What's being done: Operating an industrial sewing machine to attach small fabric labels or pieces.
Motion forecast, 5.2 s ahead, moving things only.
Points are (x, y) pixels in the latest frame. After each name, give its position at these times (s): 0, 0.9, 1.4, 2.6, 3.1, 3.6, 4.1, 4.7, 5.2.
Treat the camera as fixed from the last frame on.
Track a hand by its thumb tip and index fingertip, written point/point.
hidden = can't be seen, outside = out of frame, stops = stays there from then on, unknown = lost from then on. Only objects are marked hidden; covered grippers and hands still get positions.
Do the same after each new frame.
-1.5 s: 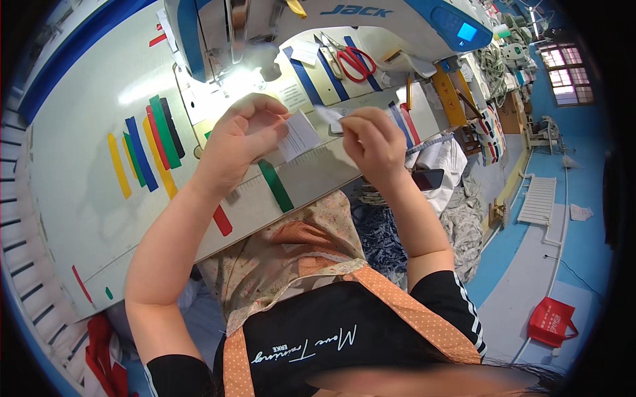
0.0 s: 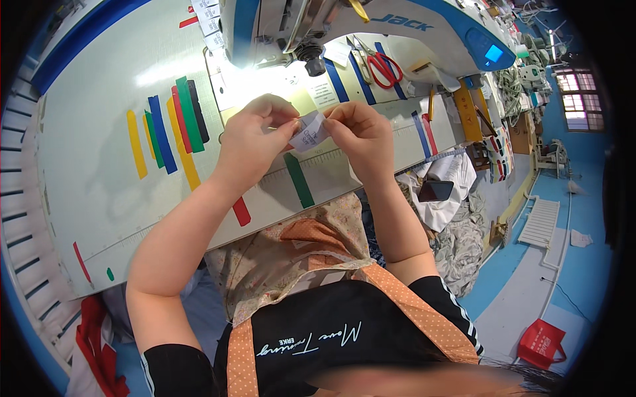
white brand label: (310, 131) (313, 129) (306, 126) (257, 100) (254, 94) (256, 92) (250, 88) hidden hidden
left hand: (295, 124)/(293, 115) (300, 129)/(301, 117) (294, 121)/(295, 122) (243, 99)/(242, 96) (239, 93)/(240, 91) (241, 97)/(241, 90) (238, 88)/(238, 87) (232, 86)/(232, 83) (229, 79)/(227, 79)
right hand: (327, 124)/(329, 124) (328, 119)/(335, 121) (322, 116)/(329, 118) (278, 114)/(269, 103) (280, 111)/(267, 97) (280, 115)/(277, 96) (291, 75)/(302, 57) (294, 70)/(303, 56) (397, 227)/(360, 230)

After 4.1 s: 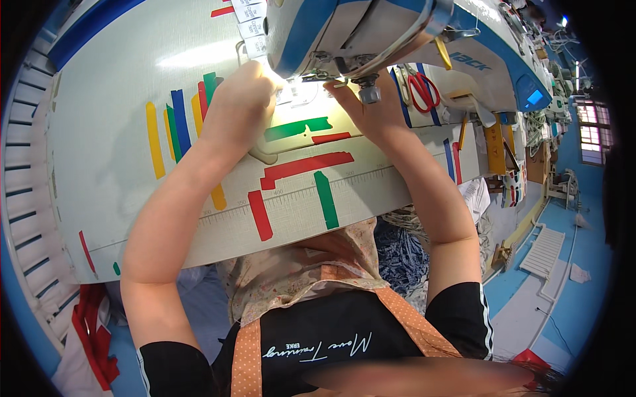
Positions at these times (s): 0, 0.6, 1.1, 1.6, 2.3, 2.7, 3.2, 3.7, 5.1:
white printed care label: (362, 110) (362, 110) (362, 110) (362, 110) (347, 122) (348, 125) (349, 130) stops
white care label with fine print: hidden hidden hidden (377, 67) (377, 67) (377, 67) (377, 67) (380, 68) (391, 155)
chain of sewn white labels: (252, 24) (253, 23) (253, 7) hidden hidden outside stops
left hand: (271, 93)/(271, 91) (264, 89)/(264, 86) (261, 80)/(259, 81) (318, 130)/(320, 125) (334, 126)/(326, 118) (338, 124)/(332, 122) (335, 127)/(331, 126) stops
right hand: (328, 85)/(341, 67) (332, 81)/(342, 67) (427, 280)/(392, 278) (374, 112)/(377, 97) (366, 117)/(364, 105) (382, 80)/(384, 74) (384, 79)/(388, 76) (387, 75)/(389, 74) (400, 143)/(402, 142)

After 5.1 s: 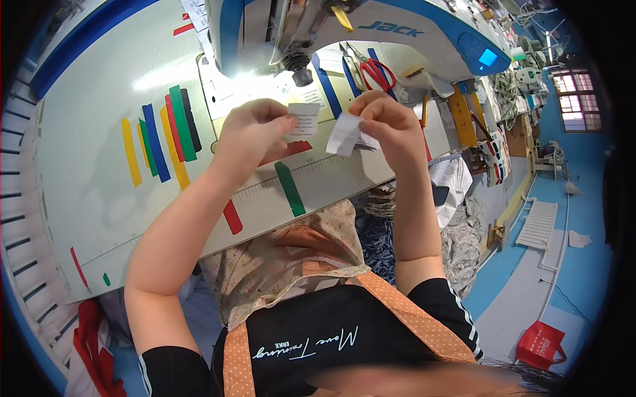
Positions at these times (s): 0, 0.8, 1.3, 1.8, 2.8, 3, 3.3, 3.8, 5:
white printed care label: (303, 119) (309, 133) hidden hidden hidden hidden hidden hidden hidden
white care label with fine print: (344, 134) (312, 131) (310, 132) (314, 130) (304, 123) (307, 125) (314, 120) hidden hidden
white brand label: (359, 131) (359, 131) (359, 131) (359, 131) (359, 131) (361, 134) (314, 141) (315, 136) (301, 135)
left hand: (292, 118)/(291, 118) (298, 123)/(301, 125) (297, 129)/(295, 125) (297, 126)/(304, 123) (285, 123)/(293, 118) (285, 125)/(296, 120) (287, 129)/(299, 123) (292, 131)/(305, 124) (291, 126)/(295, 117)
right hand: (354, 123)/(356, 122) (328, 123)/(329, 123) (325, 120)/(327, 120) (330, 123)/(324, 116) (372, 138)/(375, 129) (376, 137)/(379, 129) (328, 145)/(330, 134) (321, 122)/(323, 118) (316, 121)/(312, 115)

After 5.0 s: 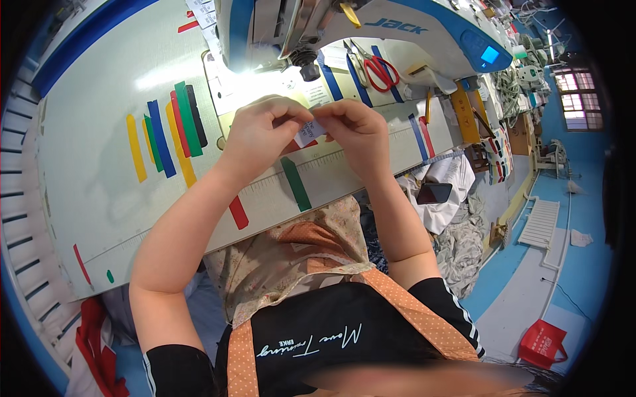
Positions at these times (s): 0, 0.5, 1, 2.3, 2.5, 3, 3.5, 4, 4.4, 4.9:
white brand label: (309, 131) (258, 117) (256, 116) (251, 101) (252, 100) (248, 96) hidden hidden hidden hidden
chain of sewn white labels: (205, 16) (205, 16) (205, 16) (205, 16) (205, 16) (205, 16) (208, 32) (208, 29) outside outside
left hand: (299, 122)/(302, 114) (243, 112)/(248, 104) (247, 114)/(250, 108) (238, 100)/(243, 96) (235, 101)/(243, 97) (237, 95)/(235, 95) (229, 88)/(226, 86) (221, 88)/(223, 86) (234, 118)/(242, 107) (302, 108)/(296, 105)
right hand: (323, 118)/(319, 112) (281, 111)/(275, 100) (281, 104)/(273, 98) (277, 121)/(266, 106) (278, 121)/(266, 105) (288, 91)/(297, 70) (289, 80)/(297, 63) (335, 106)/(331, 107) (329, 138)/(326, 126) (326, 104)/(326, 98)

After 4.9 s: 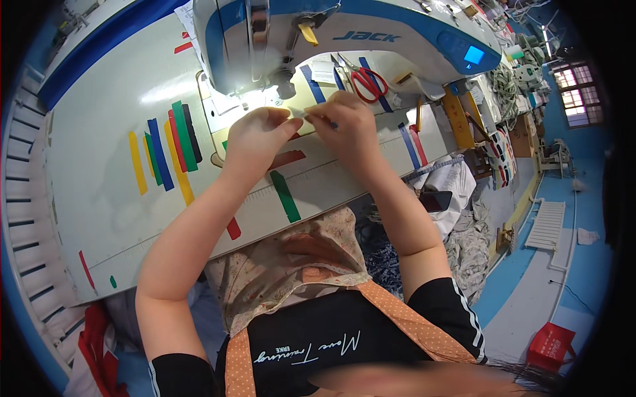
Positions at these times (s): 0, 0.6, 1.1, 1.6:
white printed care label: (298, 114) (295, 126) (298, 132) (299, 132)
right hand: (314, 118)/(313, 112) (331, 80)/(333, 75) stops

